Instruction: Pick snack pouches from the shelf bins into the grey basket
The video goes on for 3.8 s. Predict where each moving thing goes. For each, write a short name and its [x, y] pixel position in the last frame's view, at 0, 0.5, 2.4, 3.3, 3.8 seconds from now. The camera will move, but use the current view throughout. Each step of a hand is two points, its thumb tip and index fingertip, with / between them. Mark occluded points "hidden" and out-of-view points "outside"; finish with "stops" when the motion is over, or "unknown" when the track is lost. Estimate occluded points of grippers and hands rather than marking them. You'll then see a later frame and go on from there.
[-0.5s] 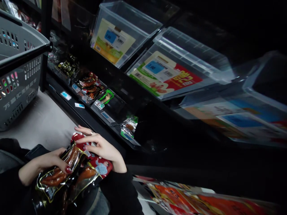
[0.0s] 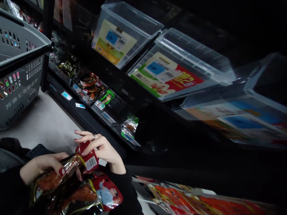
bunch of red and black snack pouches: [75, 181] [75, 157] [68, 137] [71, 138] [71, 139]
right hand: [87, 154]/[83, 156] [92, 131]/[94, 136] [78, 132]/[78, 136] [75, 132]/[73, 130] [70, 141]/[73, 131]

